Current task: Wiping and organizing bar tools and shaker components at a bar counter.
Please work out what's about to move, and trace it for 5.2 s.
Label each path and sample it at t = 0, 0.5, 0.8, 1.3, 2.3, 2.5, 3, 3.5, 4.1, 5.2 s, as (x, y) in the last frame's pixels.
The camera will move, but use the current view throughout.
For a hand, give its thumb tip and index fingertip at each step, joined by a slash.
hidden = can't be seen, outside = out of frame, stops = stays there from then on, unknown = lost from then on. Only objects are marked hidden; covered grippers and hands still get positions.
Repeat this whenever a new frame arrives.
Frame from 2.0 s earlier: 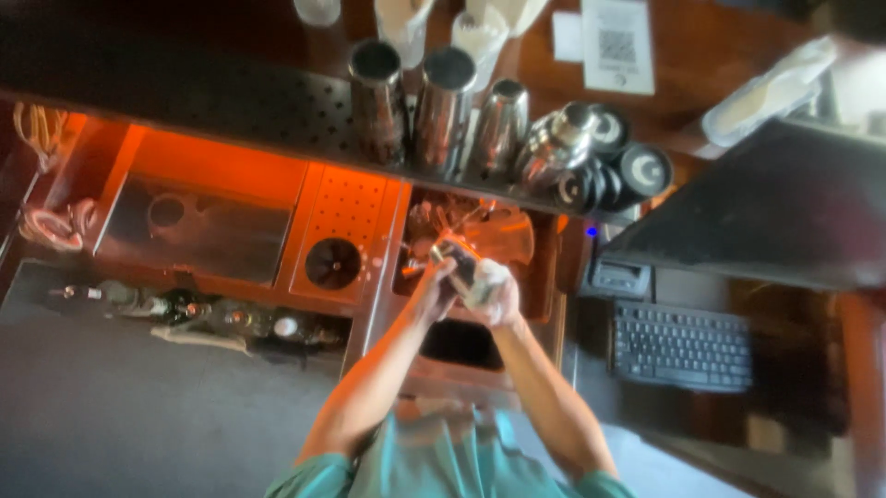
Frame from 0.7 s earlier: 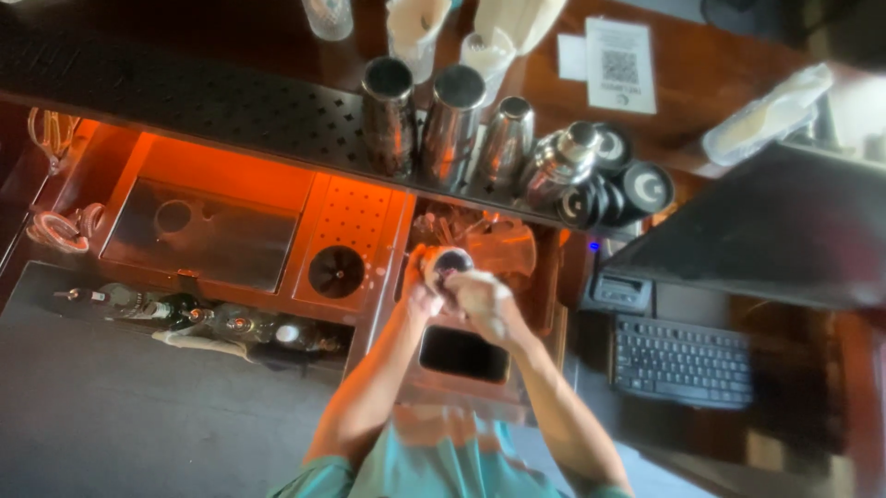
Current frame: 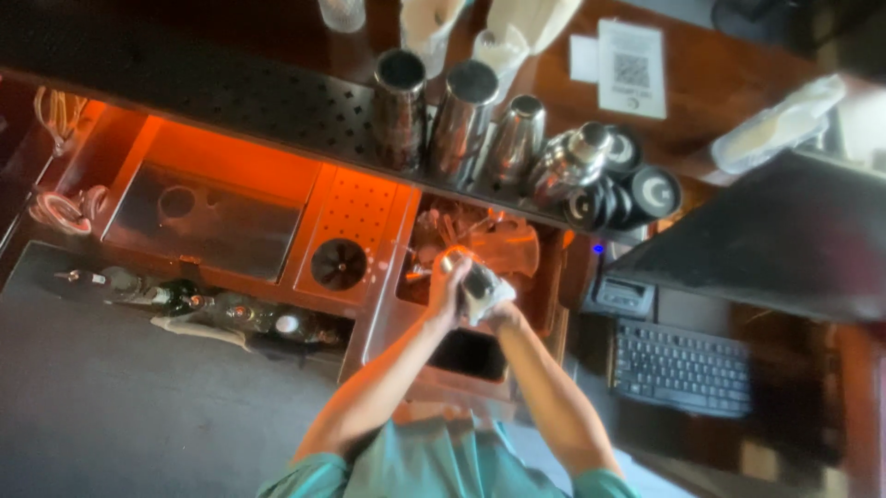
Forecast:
small steel shaker cap: (468, 277) (477, 280) (530, 300) hidden hidden (548, 307) stops
soapy sponge: (486, 292) (490, 295) hidden hidden hidden hidden hidden hidden (243, 210) (483, 290)
steel Hawthorne strainer: (55, 213) (55, 213) (55, 213) (55, 213) (55, 213) (54, 217) (68, 209) outside (273, 202) (471, 269)
left hand: (465, 258)/(468, 258) (462, 254)/(469, 259) (451, 288)/(449, 276) (441, 301)/(440, 291) (31, 206)/(20, 214) (30, 218)/(23, 218) (30, 192)/(40, 190) outside (223, 182)/(259, 175) (464, 245)/(479, 246)
right hand: (453, 285)/(448, 266) (495, 290)/(482, 274) (496, 289)/(493, 292) (527, 293)/(532, 293) (520, 311)/(529, 313) (484, 335)/(488, 333) (485, 312)/(484, 312) (427, 334)/(433, 326) (222, 215)/(238, 182) (470, 292)/(464, 292)

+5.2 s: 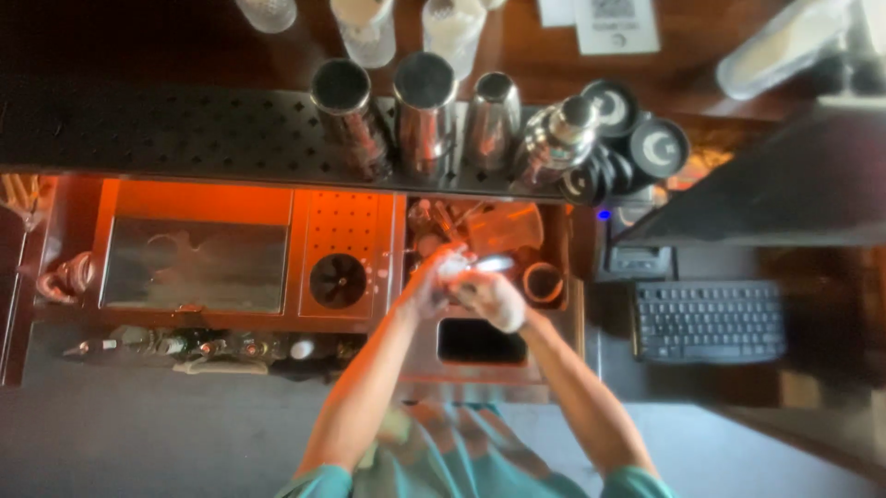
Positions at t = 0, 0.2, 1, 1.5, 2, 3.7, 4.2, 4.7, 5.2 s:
soapy sponge: (471, 288) (516, 281) (499, 272) (500, 265) (494, 268) (525, 288) (478, 283) (423, 277) (357, 271)
steel Hawthorne strainer: (455, 268) (447, 280) (460, 286) (465, 283) (456, 273) (427, 267) (422, 269) (422, 269) hidden
steel Hawthorne strainer: (72, 277) (72, 277) (72, 277) (72, 277) (72, 277) (72, 277) (72, 277) (13, 302) (333, 272)
left hand: (442, 249)/(459, 245) (441, 264)/(450, 248) (455, 272)/(462, 268) (462, 269)/(465, 265) (449, 260)/(452, 258) (390, 308)/(396, 300) (56, 277)/(60, 278) (10, 301)/(14, 304) (319, 271)/(314, 253)
right hand: (458, 293)/(453, 294) (507, 269)/(505, 264) (524, 251)/(507, 261) (492, 269)/(493, 274) (495, 272)/(487, 273) (525, 270)/(520, 278) unknown

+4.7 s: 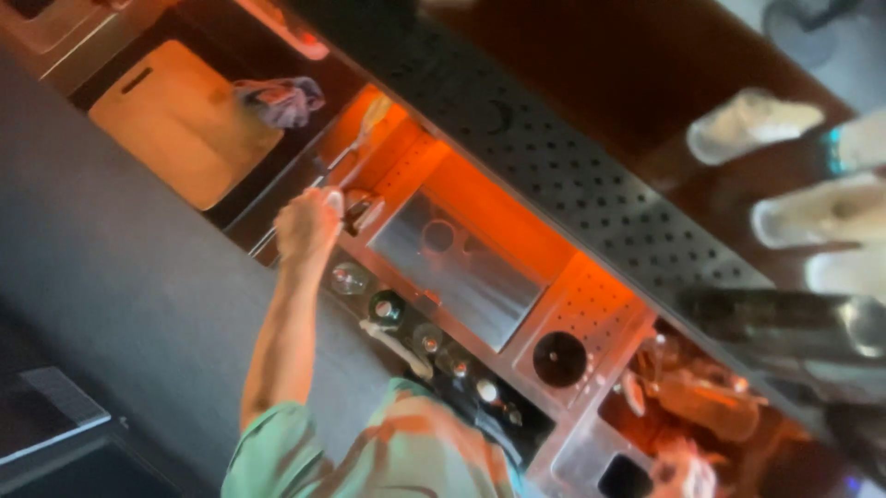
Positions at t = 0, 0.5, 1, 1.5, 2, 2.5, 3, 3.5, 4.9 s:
soapy sponge: (689, 437) (660, 405) (710, 471) (700, 458) (718, 454) (750, 484) (694, 452) (716, 490) outside
steel Hawthorne strainer: (334, 208) (606, 371) (673, 436) (670, 428) (692, 410) (655, 449) (649, 448) (662, 443) (653, 425)
left hand: (330, 204)/(326, 205) (605, 367)/(600, 343) (708, 441)/(709, 420) (687, 422)/(697, 418) (695, 411)/(708, 406) (658, 454)/(671, 446) (645, 444)/(651, 437) (657, 462)/(671, 438) (646, 420)/(658, 416)
right hand: (665, 461)/(661, 458) (644, 398)/(657, 382) (692, 462)/(698, 455) (697, 448)/(695, 436) (737, 462)/(733, 442) (739, 462)/(737, 460) (710, 439)/(708, 423) (722, 481)/(724, 477) outside

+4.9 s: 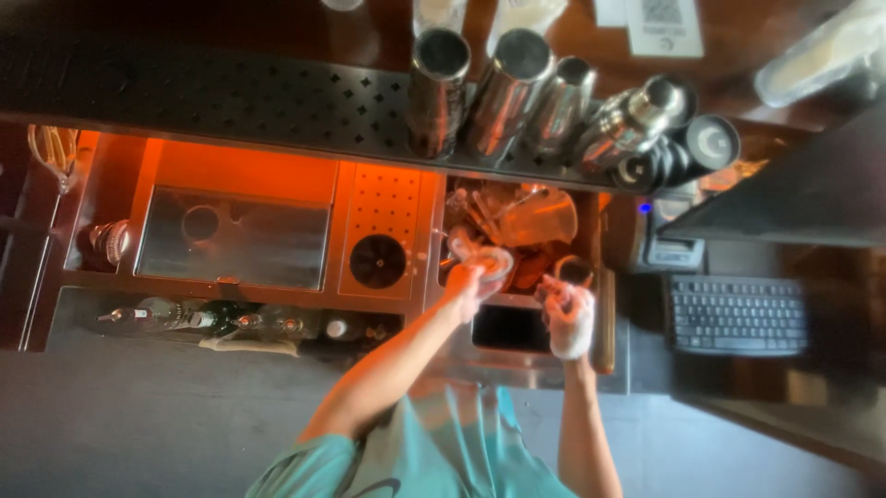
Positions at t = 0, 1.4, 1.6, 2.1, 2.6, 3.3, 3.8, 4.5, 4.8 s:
soapy sponge: (558, 297) hidden (475, 290) (432, 241) (502, 266) (481, 253) (505, 269) (513, 260) (534, 246)
steel Hawthorne strainer: (489, 266) (417, 255) hidden hidden hidden hidden hidden hidden hidden
steel Hawthorne strainer: (112, 242) (39, 223) (9, 223) (427, 225) (486, 250) (453, 228) (476, 242) (484, 229) (480, 218)
left hand: (483, 266)/(490, 256) (72, 228)/(74, 232) (55, 233)/(45, 220) (413, 233)/(423, 221) (476, 232)/(488, 231) (454, 224)/(455, 212) (473, 236)/(473, 230) (483, 225)/(481, 216) (476, 217)/(475, 206)

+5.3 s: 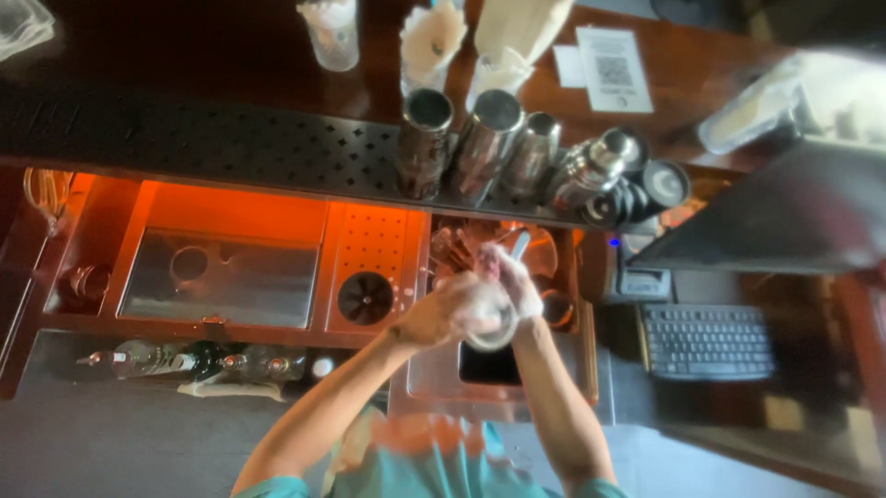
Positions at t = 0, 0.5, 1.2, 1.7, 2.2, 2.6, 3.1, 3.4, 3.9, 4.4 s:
soapy sponge: (500, 267) (532, 269) (469, 317) (510, 301) (538, 320) (518, 315) (451, 298) (424, 302) (426, 290) (484, 288)
steel Hawthorne strainer: (487, 320) (464, 289) (458, 304) (448, 310) (465, 281) (454, 292) hidden hidden hidden hidden
fine mesh strainer: (87, 284) (87, 284) (87, 284) (87, 284) (87, 284) (87, 284) (96, 281) (100, 280) (159, 268) (473, 289)
left hand: (484, 318)/(490, 306) (460, 293)/(469, 283) (453, 290)/(470, 291) (458, 294)/(465, 294) (464, 263)/(456, 251) (367, 331)/(375, 326) (98, 268)/(95, 265) (99, 269)/(102, 270) (161, 269)/(153, 251) (460, 265)/(481, 265)
right hand: (507, 250)/(488, 247) (537, 250)/(524, 254) (463, 320)/(448, 306) (497, 293)/(499, 290) (526, 310)/(525, 309) (507, 305)/(503, 301) (440, 291)/(438, 289) (417, 298)/(414, 294) (416, 290)/(416, 277) (478, 288)/(482, 267)

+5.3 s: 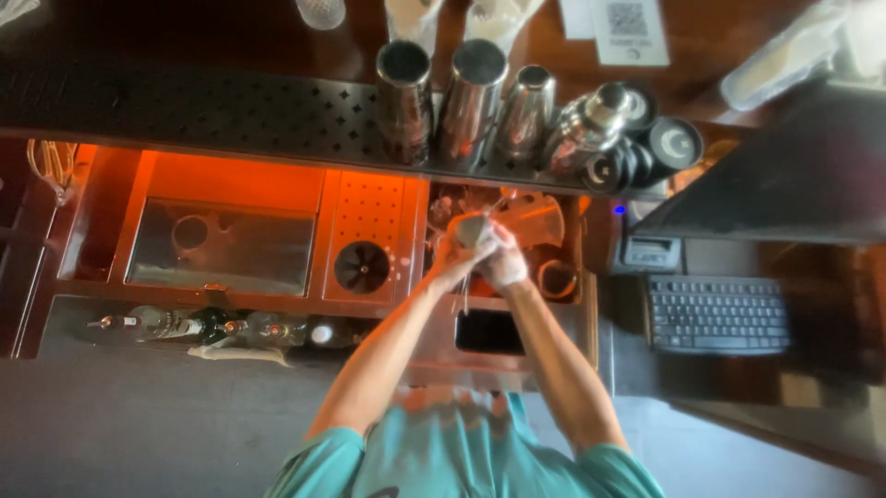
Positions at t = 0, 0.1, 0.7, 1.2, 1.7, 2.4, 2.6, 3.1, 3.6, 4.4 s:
soapy sponge: (497, 252) (506, 261) (507, 251) (508, 249) (514, 245) (496, 230) (507, 237) (484, 239) (486, 245) (552, 268)
fine mesh strainer: (473, 232) (480, 242) (484, 240) (482, 242) (492, 242) (497, 234) (484, 236) (481, 243) (465, 256) (512, 256)
fine mesh strainer: hidden hidden hidden (447, 235) (469, 242) (460, 238) (458, 239) (449, 241) (438, 253) (435, 237)
left hand: (491, 246)/(483, 220) (496, 263)/(488, 224) (491, 264)/(484, 230) (460, 250)/(469, 269) (473, 253)/(486, 269) (474, 264)/(478, 269) (468, 258)/(474, 275) (467, 279)/(467, 280) (445, 273)/(451, 300) (430, 253)/(446, 261)
right hand: (491, 228)/(480, 218) (494, 231)/(476, 230) (508, 218)/(480, 222) (504, 222)/(493, 219) (516, 222)/(501, 218) (481, 221)/(482, 215) (507, 218)/(498, 223) (475, 238)/(471, 234) (491, 216)/(472, 220) (546, 240)/(549, 248)

